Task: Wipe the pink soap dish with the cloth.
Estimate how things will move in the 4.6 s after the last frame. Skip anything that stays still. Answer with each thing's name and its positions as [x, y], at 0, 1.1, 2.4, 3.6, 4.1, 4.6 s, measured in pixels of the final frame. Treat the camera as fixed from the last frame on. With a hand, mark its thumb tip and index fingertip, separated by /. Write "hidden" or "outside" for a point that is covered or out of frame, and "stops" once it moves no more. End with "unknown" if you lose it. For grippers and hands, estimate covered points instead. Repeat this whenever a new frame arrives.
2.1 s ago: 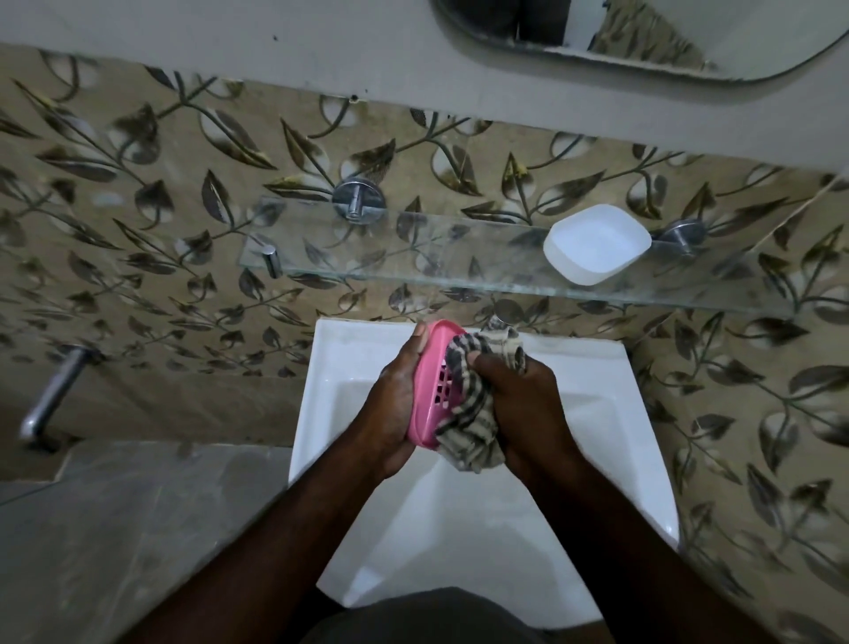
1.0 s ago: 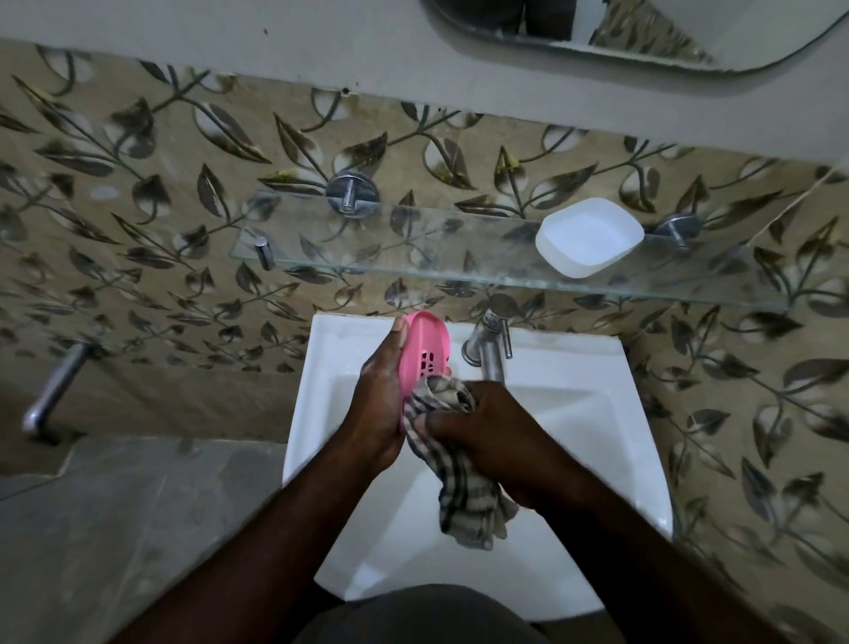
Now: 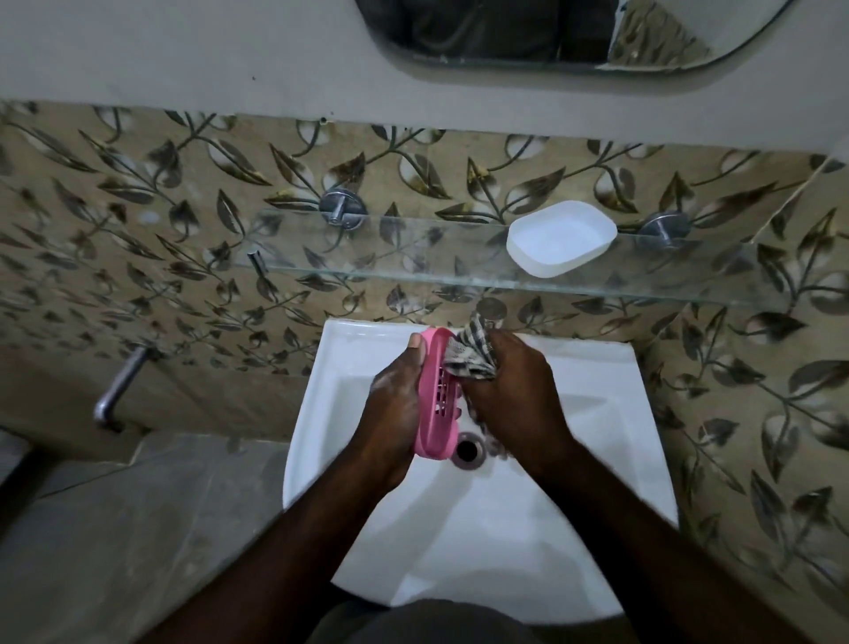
pink soap dish: [438, 394] [410, 370] [399, 361] [391, 328] [401, 337] [398, 353]
checkered cloth: [470, 356] [439, 476] [483, 383] [393, 408] [395, 401] [456, 375]
left hand: [421, 337]/[456, 362] [420, 328]/[418, 316] [380, 312]/[436, 341] [384, 300]/[426, 322] [383, 293]/[421, 315] [373, 302]/[431, 326]
right hand: [464, 366]/[471, 361] [413, 429]/[407, 421] [487, 342]/[485, 333] [370, 372]/[364, 377] [375, 384]/[393, 408] [451, 343]/[448, 320]

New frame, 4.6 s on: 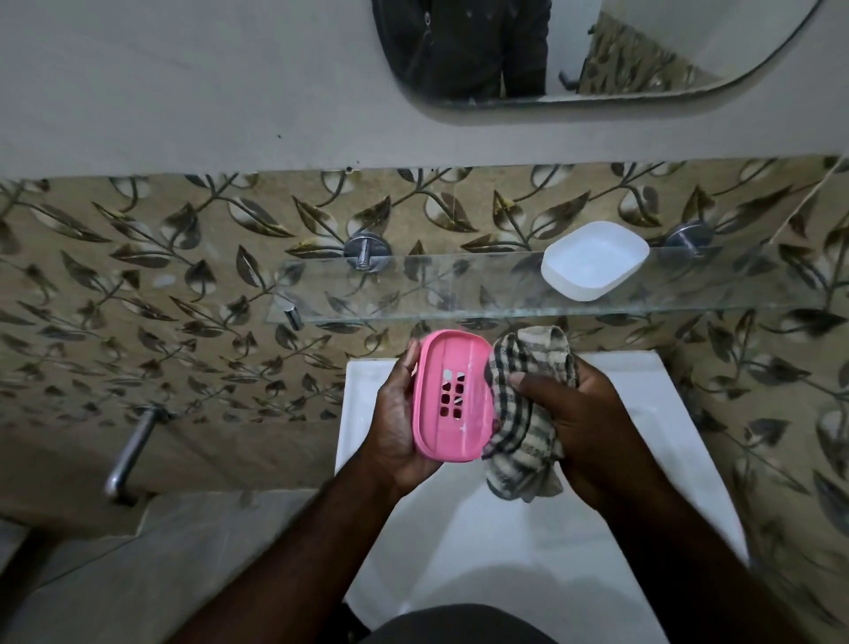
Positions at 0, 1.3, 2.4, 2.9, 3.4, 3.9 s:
pink soap dish: [452, 396] [428, 382] [424, 377] [430, 387] [424, 393] [418, 393]
checkered cloth: [523, 414] [455, 479] [453, 429] [455, 481] [447, 452] [438, 444]
left hand: [421, 347]/[481, 363] [426, 360]/[443, 364] [409, 359]/[450, 366] [401, 349]/[430, 362] [397, 342]/[442, 367] [399, 367]/[430, 355]
right hand: [511, 380]/[506, 358] [427, 435]/[420, 437] [435, 382]/[426, 371] [432, 454]/[434, 453] [447, 454]/[426, 439] [451, 455]/[420, 415]

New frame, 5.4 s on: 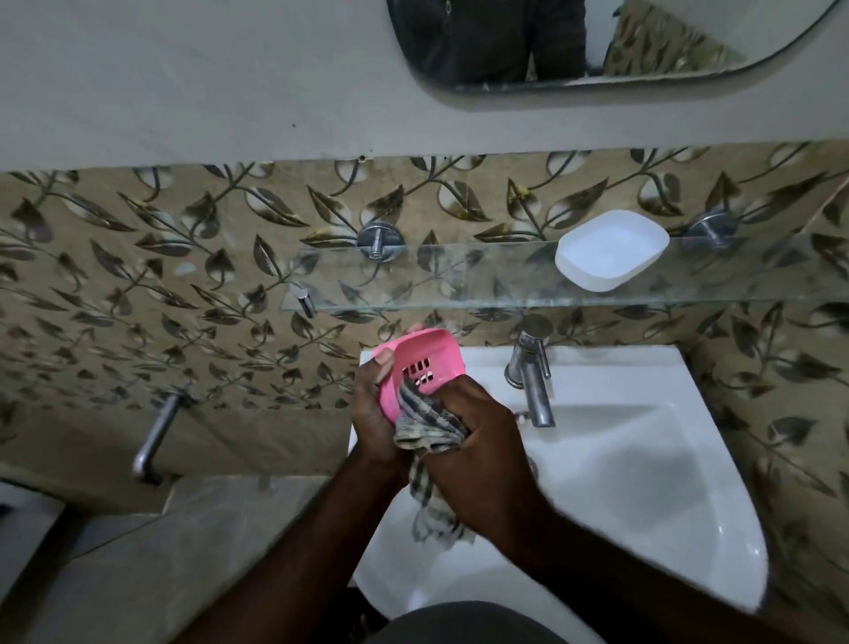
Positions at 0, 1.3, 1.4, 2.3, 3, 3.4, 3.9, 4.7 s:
pink soap dish: [421, 370] [407, 358] [410, 363] [433, 380] [428, 399] [428, 402] [433, 385] [449, 419]
checkered cloth: [427, 438] [423, 439] [434, 434] [464, 449] [500, 401] [521, 424] [424, 423] [463, 397]
left hand: [414, 353]/[431, 331] [389, 340]/[441, 349] [392, 337]/[438, 345] [415, 343]/[460, 358] [398, 367]/[448, 374] [404, 372]/[451, 371] [408, 359]/[465, 379] [435, 356]/[470, 364]
right hand: [412, 430]/[406, 402] [414, 443]/[396, 414] [427, 437]/[419, 411] [458, 437]/[460, 426] [494, 378]/[482, 358] [521, 402]/[512, 382] [444, 448]/[416, 415] [477, 417]/[467, 390]

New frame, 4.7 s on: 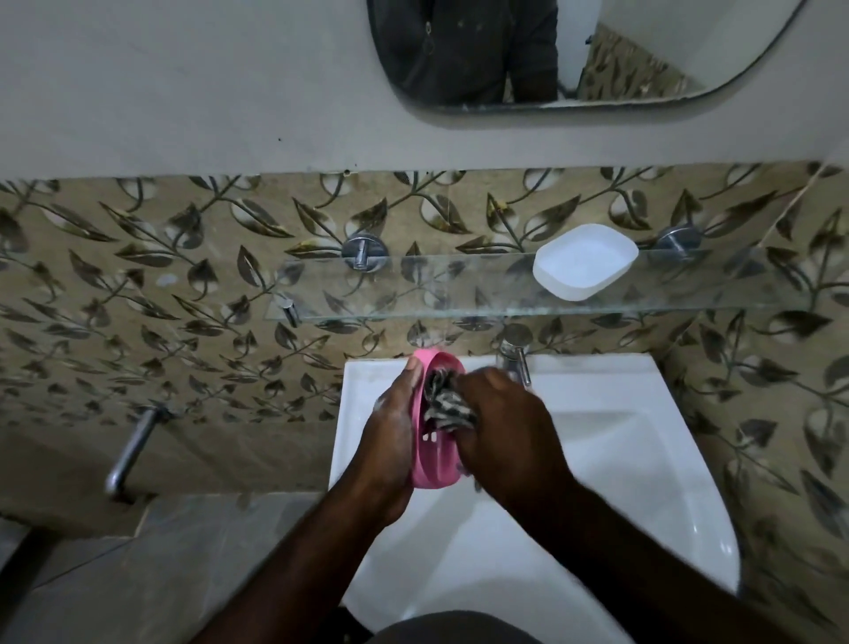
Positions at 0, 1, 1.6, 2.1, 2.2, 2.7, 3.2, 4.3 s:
pink soap dish: [432, 425] [400, 389] [407, 391] [420, 390] [420, 387] [400, 389] [407, 375] [401, 365]
checkered cloth: [446, 404] [413, 468] [419, 388] [441, 395] [435, 397] [495, 394] [426, 442] [411, 439]
left hand: [418, 363]/[453, 371] [373, 342]/[426, 363] [381, 340]/[436, 356] [392, 341]/[438, 356] [390, 335]/[434, 351] [349, 346]/[428, 356] [376, 337]/[435, 351] [372, 325]/[432, 354]
right hand: [460, 422]/[450, 397] [432, 467]/[388, 435] [439, 405]/[414, 365] [472, 413]/[438, 370] [449, 420]/[430, 383] [496, 343]/[479, 334] [408, 429]/[397, 422] [416, 430]/[395, 415]

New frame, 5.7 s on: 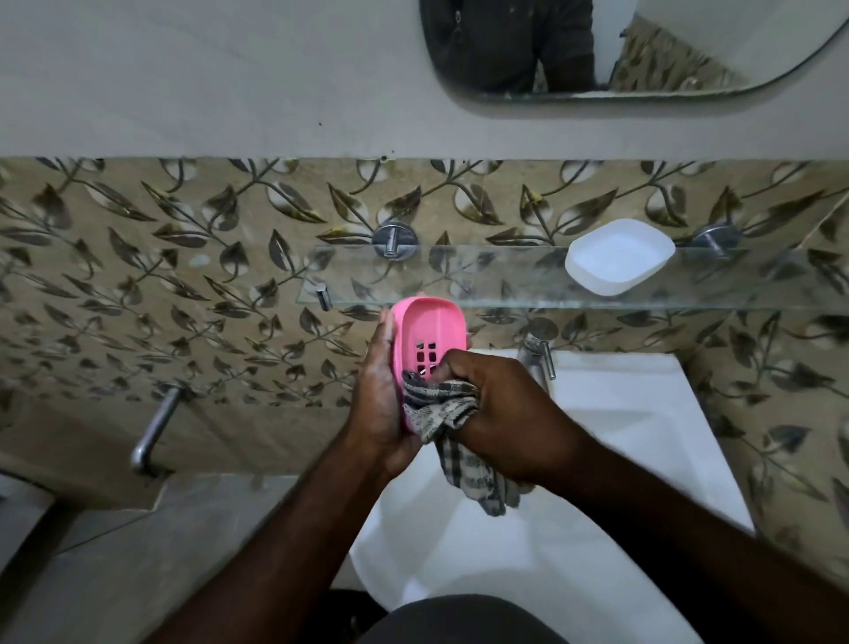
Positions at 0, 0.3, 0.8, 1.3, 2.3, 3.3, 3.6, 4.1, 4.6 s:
pink soap dish: [427, 353] [420, 346] [429, 350] [445, 351] [443, 377] [488, 292] [471, 326] [461, 347] [455, 374]
checkered cloth: [451, 430] [451, 433] [450, 380] [467, 401] [449, 356] [519, 400] [502, 358] [487, 389] [480, 377]
left hand: [391, 310]/[454, 329] [392, 306]/[450, 321] [408, 309]/[458, 323] [418, 313]/[477, 325] [429, 302]/[482, 322] [473, 265]/[506, 279] [469, 282]/[501, 278] [438, 289]/[488, 314] [442, 315]/[481, 335]
right hand: [434, 419]/[428, 402] [421, 408]/[430, 401] [453, 379]/[447, 368] [472, 401]/[447, 377] [469, 379]/[437, 326] [496, 353]/[471, 354] [502, 304]/[476, 294] [516, 399]/[482, 363] [487, 393]/[482, 368]

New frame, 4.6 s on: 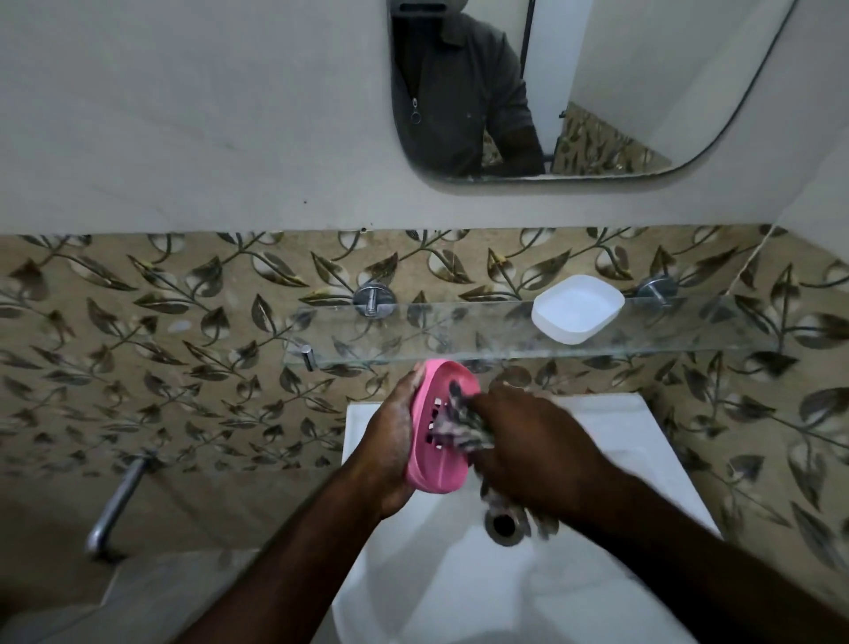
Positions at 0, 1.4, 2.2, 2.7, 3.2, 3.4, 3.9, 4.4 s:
pink soap dish: [439, 426] [452, 408] [428, 401] [455, 361] [406, 400] [436, 371] [445, 403] hidden
checkered cloth: [463, 428] [509, 383] [446, 376] [396, 418] [438, 380] [459, 437] [484, 370] [427, 405]
left hand: [424, 370]/[461, 387] [450, 424]/[458, 403] [415, 402]/[440, 399] [409, 407]/[431, 404] [407, 406]/[422, 394] [422, 395]/[411, 370] [457, 421]/[459, 411] [438, 405]/[449, 408]
right hand: [470, 443]/[464, 419] [508, 382]/[492, 367] [478, 396]/[450, 334] [431, 441]/[398, 373] [459, 402]/[440, 334] [453, 382]/[450, 379] [471, 379]/[463, 333] [461, 403]/[418, 359]

